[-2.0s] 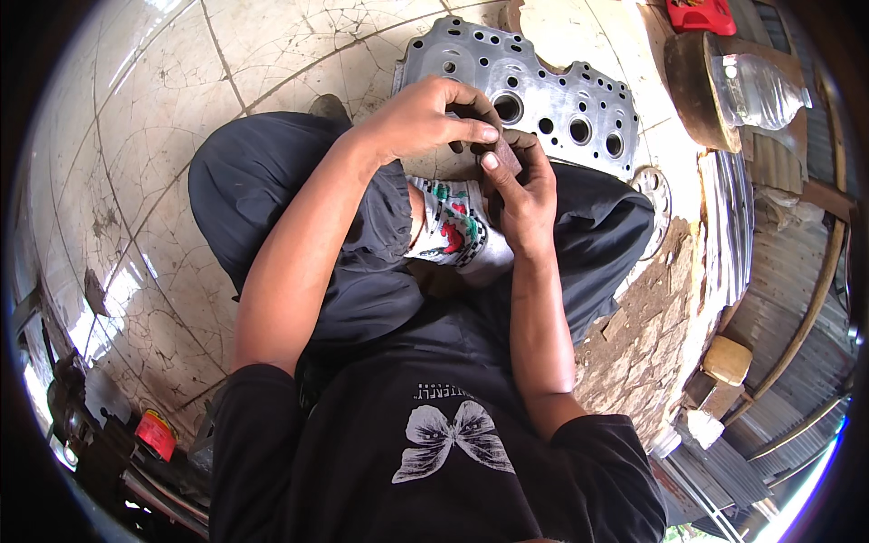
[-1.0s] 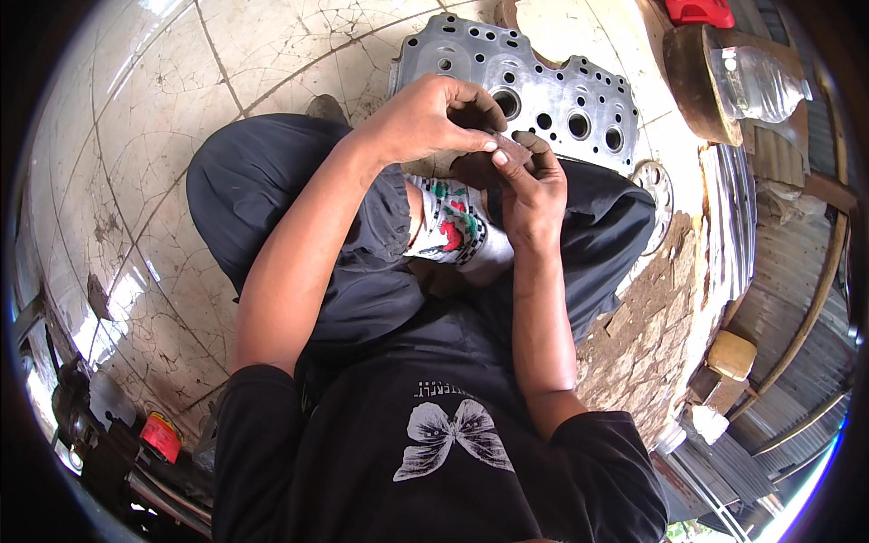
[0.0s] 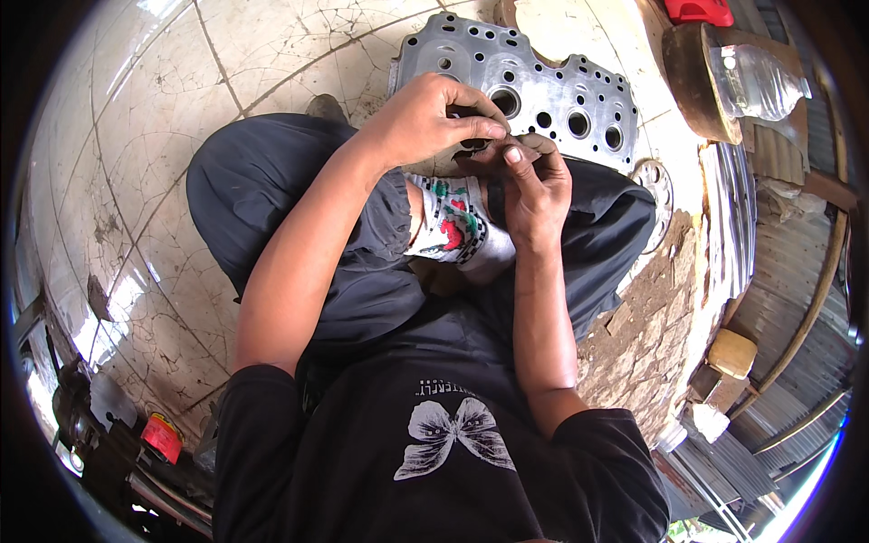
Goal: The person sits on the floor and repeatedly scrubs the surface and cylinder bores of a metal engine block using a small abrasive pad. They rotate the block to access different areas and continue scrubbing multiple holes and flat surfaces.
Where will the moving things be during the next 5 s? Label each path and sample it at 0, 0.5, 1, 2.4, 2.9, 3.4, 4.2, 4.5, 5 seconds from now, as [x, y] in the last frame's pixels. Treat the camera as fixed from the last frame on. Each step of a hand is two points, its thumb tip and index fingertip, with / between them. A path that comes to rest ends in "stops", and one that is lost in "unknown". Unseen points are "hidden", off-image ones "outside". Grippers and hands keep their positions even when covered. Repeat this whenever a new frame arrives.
brown abrasive pad: [497, 153] [499, 153] [496, 156] [502, 152] [505, 155] [518, 154] [488, 108] [481, 91] [481, 94]
left hand: [495, 139]/[497, 128] [494, 143]/[498, 129] [492, 145]/[492, 135] [494, 139]/[505, 126] [504, 144]/[508, 130] [523, 144]/[531, 120] [409, 22]/[405, 35] [417, 28]/[410, 52] [422, 28]/[417, 51]
right hand: [510, 150]/[512, 141] [507, 145]/[516, 135] [505, 147]/[511, 141] [502, 145]/[510, 140] [506, 141]/[518, 130] [523, 140]/[535, 129] [470, 106]/[476, 93] [474, 95]/[475, 87] [480, 97]/[485, 93]

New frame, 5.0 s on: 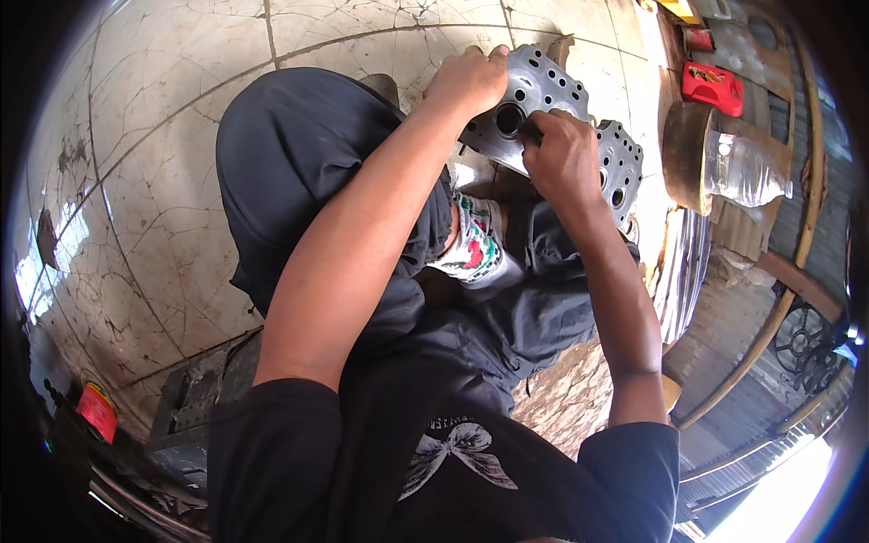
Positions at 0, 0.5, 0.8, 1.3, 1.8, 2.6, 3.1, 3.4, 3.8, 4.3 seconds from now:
brown abrasive pad: [532, 129] [538, 117] [540, 118] [541, 128] [531, 111] [538, 120] [519, 108] stops
left hand: [500, 45]/[474, 61] [499, 47]/[474, 60] [500, 52]/[483, 61] [498, 63]/[488, 67] [489, 59]/[481, 79] [491, 54]/[472, 75] stops
right hand: [531, 131]/[535, 129] [527, 123]/[533, 116] [526, 122]/[534, 117] [525, 123]/[533, 119] [520, 110]/[528, 101] [521, 116]/[529, 105] [505, 105]/[514, 95] stops

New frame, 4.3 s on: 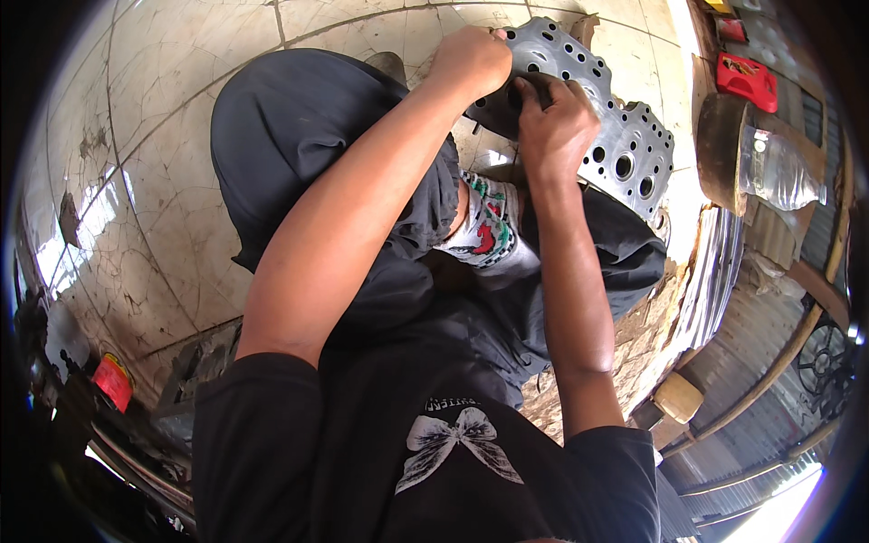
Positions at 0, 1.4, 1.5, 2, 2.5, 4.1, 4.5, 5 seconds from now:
brown abrasive pad: [536, 88] [534, 83] [532, 90] [530, 88] [527, 89] [518, 95] [613, 124] [600, 111]
left hand: [498, 28]/[487, 55] [497, 28]/[485, 49] [498, 29]/[486, 48] [496, 28]/[485, 43] [500, 29]/[485, 45] [488, 26]/[469, 34] [524, 40]/[493, 41] [508, 81]/[487, 46]
right hand: [519, 83]/[528, 76] [516, 83]/[526, 73] [514, 82]/[526, 72] [516, 84]/[525, 73] [516, 82]/[525, 73] [506, 91]/[514, 80] [596, 99]/[596, 96] [585, 92]/[590, 92]

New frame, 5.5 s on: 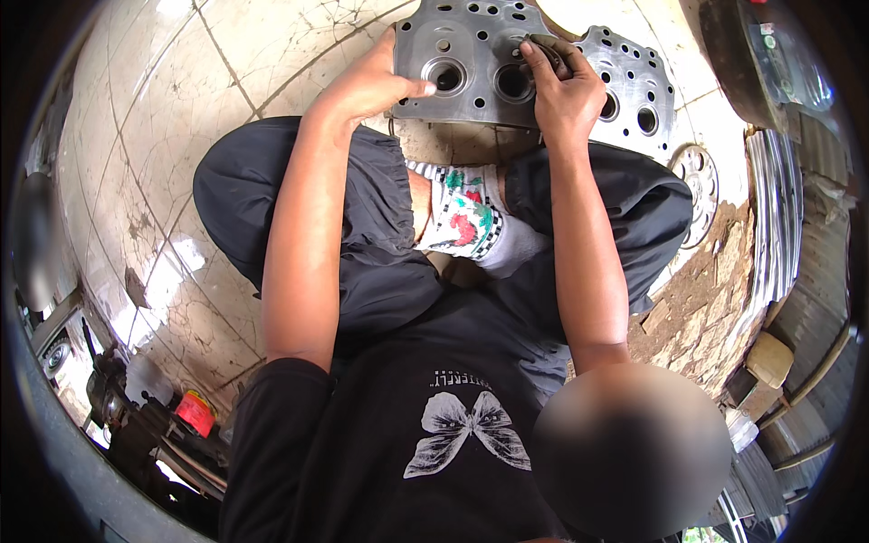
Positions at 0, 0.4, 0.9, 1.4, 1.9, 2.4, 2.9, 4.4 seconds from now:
brown abrasive pad: [551, 57] [504, 83] [477, 65] [492, 75] [493, 73] [477, 66] [487, 67] [496, 71]
left hand: [449, 92]/[417, 29] [411, 21]/[389, 26] [417, 10]/[426, 25] [427, 13]/[433, 26] [428, 11]/[435, 27] [429, 11]/[432, 27] [434, 15]/[438, 28] [424, 14]/[430, 24]
right hand: [522, 46]/[535, 43] [481, 76]/[495, 64] [464, 62]/[470, 53] [475, 69]/[481, 60] [472, 68]/[481, 59] [463, 62]/[470, 54] [468, 63]/[475, 53] [479, 73]/[487, 63]

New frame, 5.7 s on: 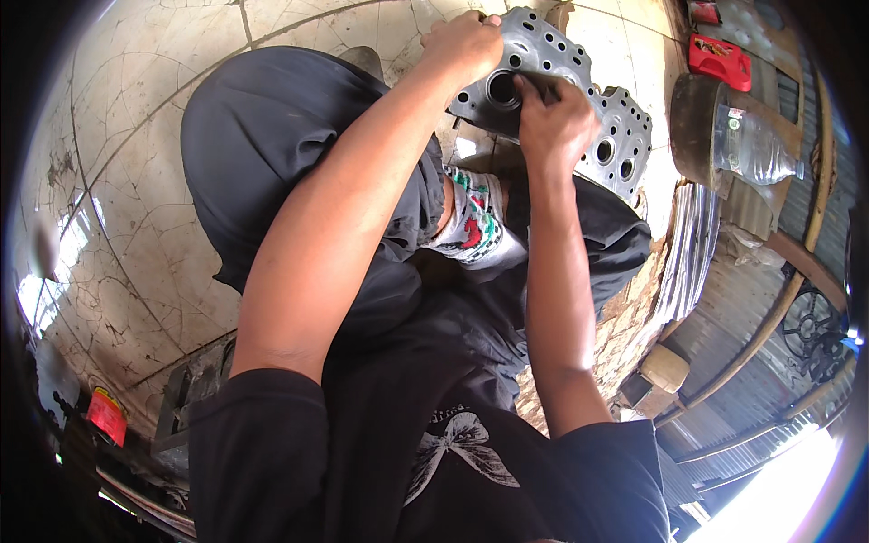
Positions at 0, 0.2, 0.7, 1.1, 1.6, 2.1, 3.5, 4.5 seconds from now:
brown abrasive pad: [539, 87] [537, 101] [550, 65] [565, 137] [525, 109] [517, 105] [566, 110] [569, 107]
silver metal engine block: [555, 106] [552, 104] [556, 105] [554, 106] [552, 104] [548, 103] [573, 115] [572, 115]
left hand: [491, 17]/[477, 26] [487, 15]/[473, 25] [493, 17]/[484, 27] [497, 19]/[475, 27] [496, 16]/[476, 27] [493, 26]/[477, 20] [476, 77]/[443, 13] [466, 81]/[426, 2]
right hand: [519, 82]/[535, 83] [518, 90]/[535, 90] [523, 62]/[543, 66] [544, 127]/[550, 123] [521, 102]/[518, 96] [509, 100]/[513, 93] [558, 97]/[563, 96] [560, 96]/[569, 94]

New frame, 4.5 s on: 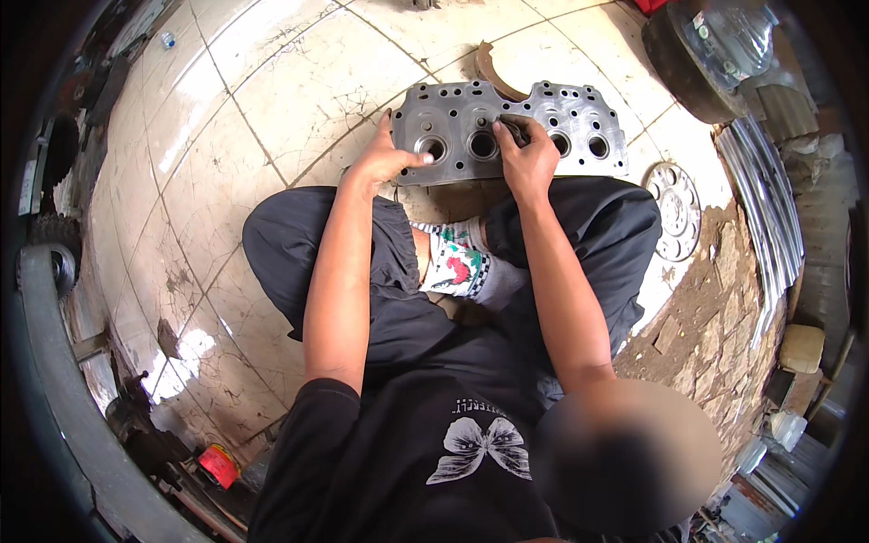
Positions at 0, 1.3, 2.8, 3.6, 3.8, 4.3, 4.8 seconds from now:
brown abrasive pad: [515, 130] [491, 139] [463, 94] [425, 128] [481, 91] [420, 107] [439, 108]
left hand: [432, 157]/[386, 115] [429, 123]/[423, 103] [382, 93]/[405, 107] [347, 91]/[384, 100] [343, 93]/[378, 102] [359, 83]/[377, 97] [376, 83]/[384, 98]
right hand: [499, 127]/[510, 121] [485, 139]/[492, 140] [405, 149]/[440, 89] [393, 190]/[412, 119] [415, 144]/[456, 84] [393, 163]/[413, 97] [415, 157]/[434, 93]

